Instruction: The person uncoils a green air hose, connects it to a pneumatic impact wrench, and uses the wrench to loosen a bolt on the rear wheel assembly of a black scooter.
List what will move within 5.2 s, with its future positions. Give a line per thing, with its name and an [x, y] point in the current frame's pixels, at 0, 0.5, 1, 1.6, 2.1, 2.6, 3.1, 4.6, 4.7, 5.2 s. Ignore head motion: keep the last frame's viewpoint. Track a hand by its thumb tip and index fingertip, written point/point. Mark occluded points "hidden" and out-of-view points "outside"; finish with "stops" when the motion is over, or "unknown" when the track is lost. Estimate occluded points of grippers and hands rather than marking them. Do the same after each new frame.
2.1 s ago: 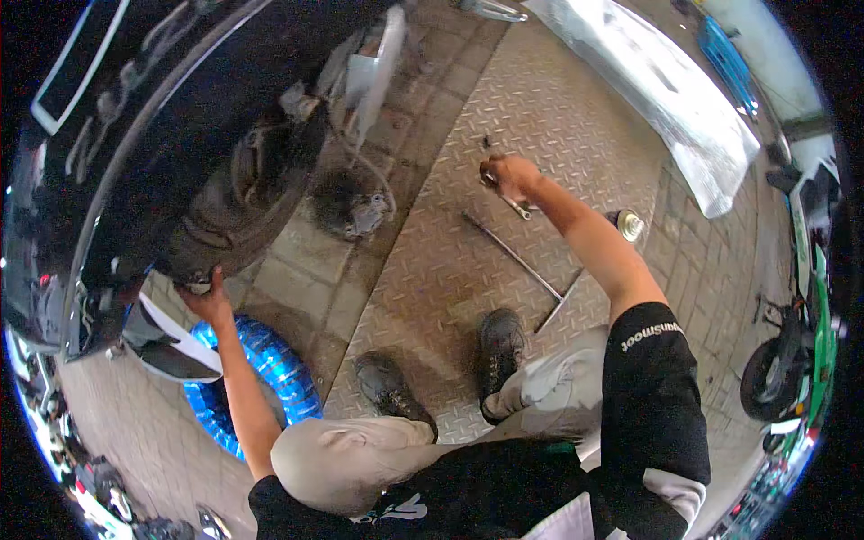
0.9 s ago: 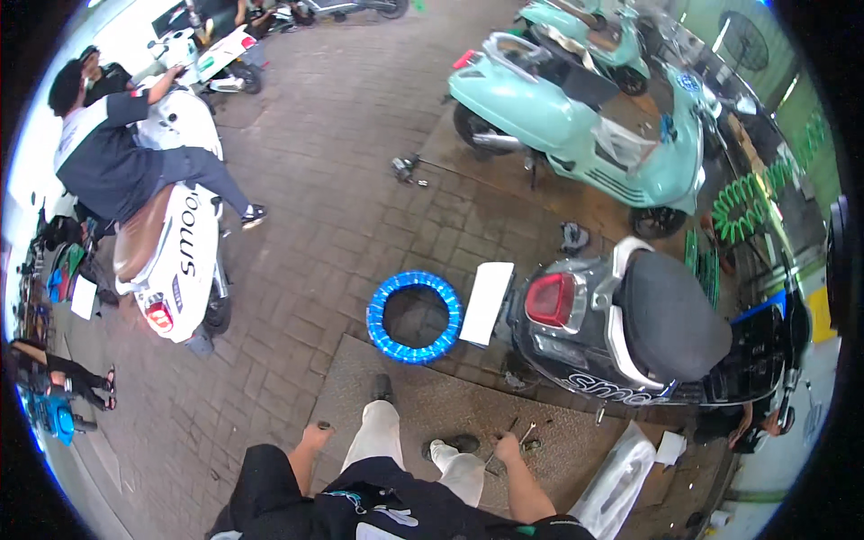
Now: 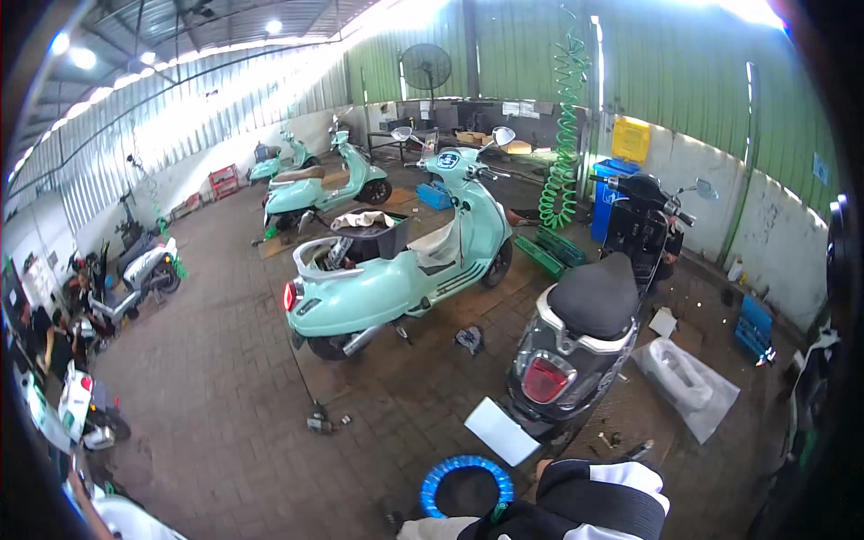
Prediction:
green coiled air hose: [560, 182] [560, 182] [560, 182] [563, 158] [572, 153] [568, 151] [562, 159] [521, 165] [517, 166] [561, 184]
left hand: [370, 494]/[370, 496] [375, 375]/[375, 379] [438, 279]/[438, 283] [558, 53]/[546, 38] [561, 49]/[555, 38] [561, 63]/[556, 49] [557, 92]/[554, 85] [592, 109]/[583, 93] [596, 128]/[588, 111] [463, 283]/[459, 284]
right hand: [535, 477]/[540, 478] [470, 354]/[476, 354] [537, 139]/[541, 133] [581, 70]/[583, 73] [594, 63]/[595, 56] [591, 53]/[595, 47] [593, 51]/[603, 50] [511, 124]/[513, 117] [507, 126]/[508, 118] [478, 201]/[479, 195]

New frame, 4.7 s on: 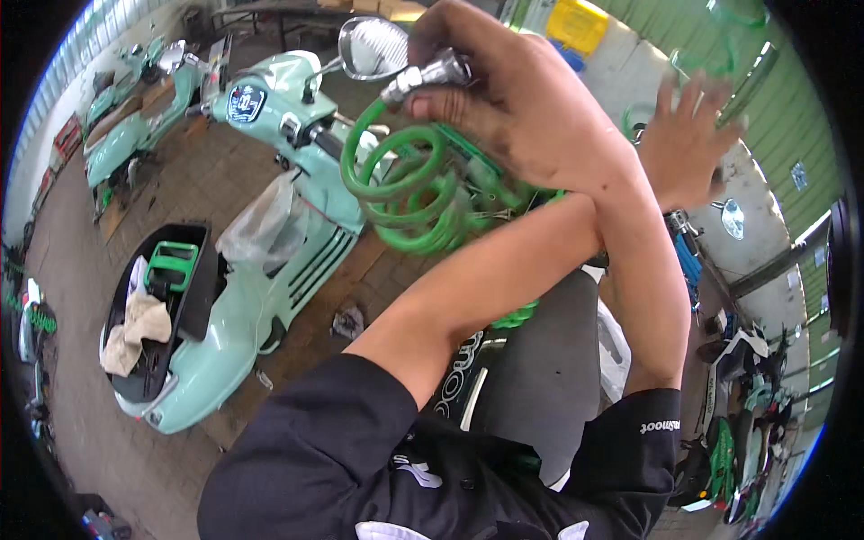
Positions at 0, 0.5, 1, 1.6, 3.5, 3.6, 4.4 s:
green coiled air hose: [432, 209] [511, 301] [423, 351] [536, 382] [542, 358] [544, 363] [521, 450]
left hand: [722, 179]/[734, 127] [334, 398]/[326, 384] [272, 401]/[262, 373] [628, 266]/[626, 214] [594, 289]/[574, 277] [593, 244]/[569, 232] [468, 9]/[454, 3]
right hand: [414, 108]/[425, 51] [318, 347]/[319, 328] [297, 420]/[302, 410] [436, 487]/[444, 480] [524, 389]/[530, 375] [524, 409]/[529, 393] outside

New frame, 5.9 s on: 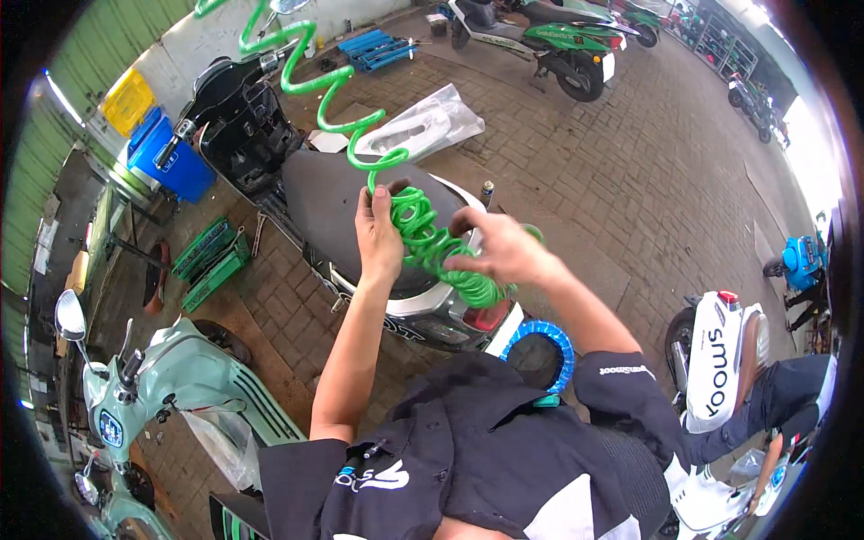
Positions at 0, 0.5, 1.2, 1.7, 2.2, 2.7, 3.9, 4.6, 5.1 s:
green coiled air hose: [419, 229] [424, 267] [469, 383] [387, 402] [441, 412] [471, 463] [462, 476] [408, 512] [561, 414]
pneumatic impact wrench: hidden hidden hidden hidden hidden hidden [477, 516] [521, 530] [555, 537]
chrome socket: hidden hidden hidden hidden hidden hidden [470, 491] [501, 510] [671, 365]
left hand: [375, 186]/[396, 183] [418, 282]/[407, 273] [305, 375]/[315, 394] [146, 366]/[148, 369] [156, 338]/[159, 326] [389, 455]/[363, 450] [470, 511]/[470, 522] [521, 530]/outside [560, 531]/outside
right hand: [453, 258]/[459, 223] [452, 309]/[455, 291] [596, 406]/[604, 400] [703, 345]/[706, 341] [664, 355]/[659, 351] [570, 427]/[554, 421] [473, 484]/[465, 487] [507, 509]/[495, 503] [668, 370]/[661, 377]

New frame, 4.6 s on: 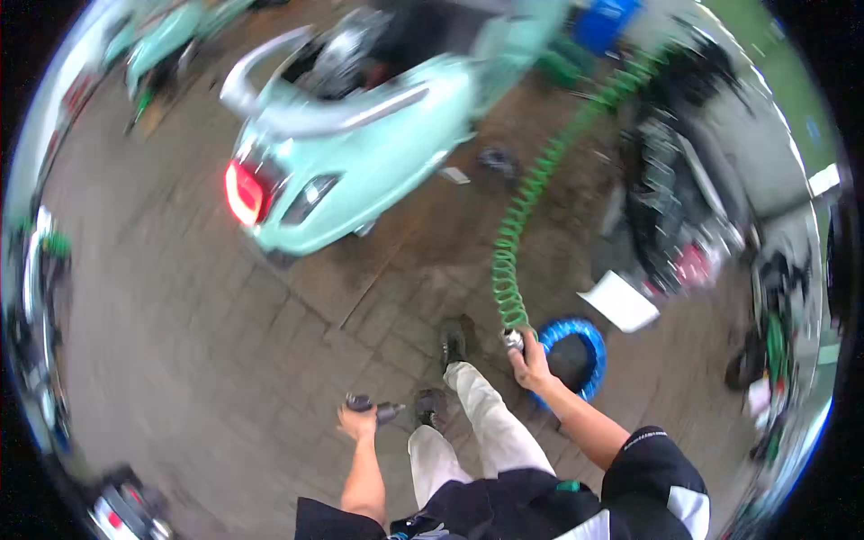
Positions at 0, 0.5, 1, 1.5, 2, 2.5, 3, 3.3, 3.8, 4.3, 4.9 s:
green coiled air hose: [529, 196] [713, 320] [730, 395] [748, 329] [710, 273] [646, 251] [667, 275] [667, 275] [667, 275] [667, 275] [655, 275]
pneumatic impact wrench: [370, 408] [388, 460] [571, 434] [649, 397] [666, 374] [620, 344] [614, 339] [619, 341] [626, 346] [634, 347] [624, 355]
chrome socket: [513, 340] [681, 470] [688, 486] [720, 412] [686, 363] [631, 330] [634, 339] stops
left hand: [373, 407]/[346, 401] [402, 464]/[381, 441] [577, 438]/[566, 418] [651, 399]/[645, 383] [666, 369]/[661, 359] [622, 349]/[621, 334] [618, 344]/[611, 332] [618, 346]/[613, 330] [611, 352]/[598, 344] [619, 351]/[615, 340] [624, 365]/[615, 352]
right hand: [511, 351]/[514, 331] [676, 469]/[669, 466] [688, 487]/[684, 484] [716, 421]/[718, 412] [688, 367]/[684, 358] [634, 327]/[631, 323] [634, 331]/[626, 322] [626, 338]/[624, 329] [631, 344]/[632, 338] [654, 345]/[652, 338] [661, 338]/[659, 330]

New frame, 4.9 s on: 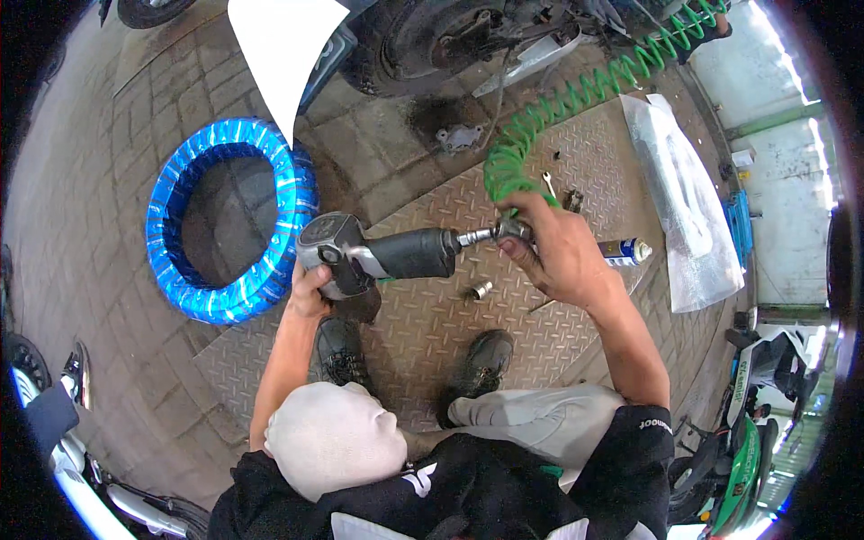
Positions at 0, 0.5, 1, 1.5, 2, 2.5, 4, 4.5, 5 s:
green coiled air hose: [560, 108] [638, 130] [611, 99] [625, 124] [604, 136] [577, 174] [591, 195] [561, 190] [570, 216]
pneumatic impact wrench: [358, 256] [346, 261] [345, 282] [332, 284] [327, 289] [327, 281] [376, 324] [401, 344] [420, 345]
left hand: [323, 271]/[337, 232] [314, 279]/[321, 234] [319, 300]/[310, 254] [307, 304]/[304, 252] [298, 308]/[287, 252] [302, 301]/[291, 242] [371, 353]/[368, 274] [386, 367]/[439, 323] [395, 363]/[462, 327]
right hand: [503, 249]/[500, 210] [476, 265]/[479, 234] [462, 294]/[469, 268] [474, 310]/[464, 265] [469, 308]/[466, 280] [476, 303]/[476, 272] [469, 324]/[461, 307] [418, 348]/[386, 297] [425, 358]/[401, 296]

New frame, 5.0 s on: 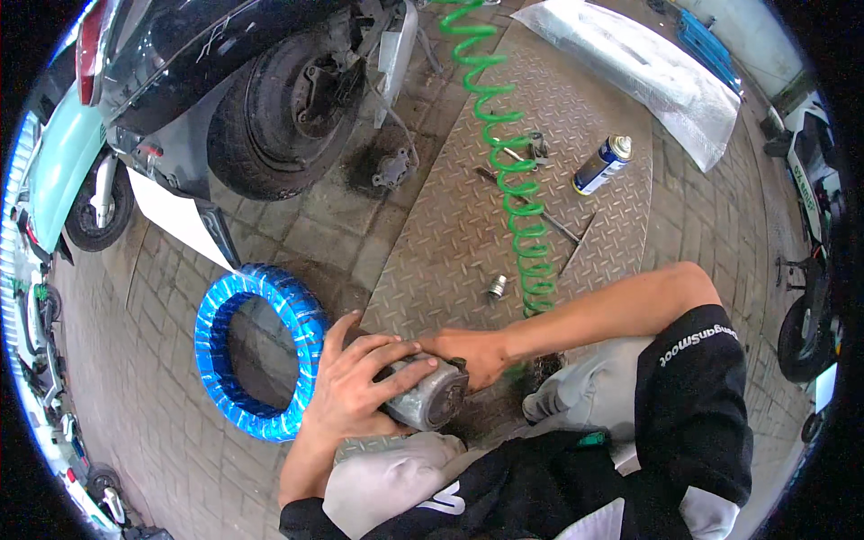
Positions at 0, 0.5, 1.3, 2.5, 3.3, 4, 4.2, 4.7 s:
green coiled air hose: [513, 175] [515, 170] [480, 71] [518, 212] [473, 10] [553, 62] [498, 67] [483, 104]
pneumatic impact wrench: [425, 389] [424, 381] [449, 367] [610, 208] [574, 214] [481, 189] [433, 128] [426, 148]
chrome socket: [497, 286] [497, 286] [497, 286] [489, 274] [461, 122] [400, 131] [372, 90] [363, 120]
left hand: [407, 416]/[433, 365] [417, 408]/[420, 351] [431, 400]/[421, 344] [493, 277]/[490, 259] [461, 46]/[466, 117] [391, 119]/[412, 145] [352, 102]/[406, 90] [362, 118]/[397, 110]
right hand: [448, 393]/[397, 352] [451, 389]/[397, 336] [472, 377]/[446, 358] [596, 283]/[580, 231] [600, 223]/[535, 195] [544, 212]/[496, 137] [449, 163]/[438, 122] [431, 180]/[470, 149]

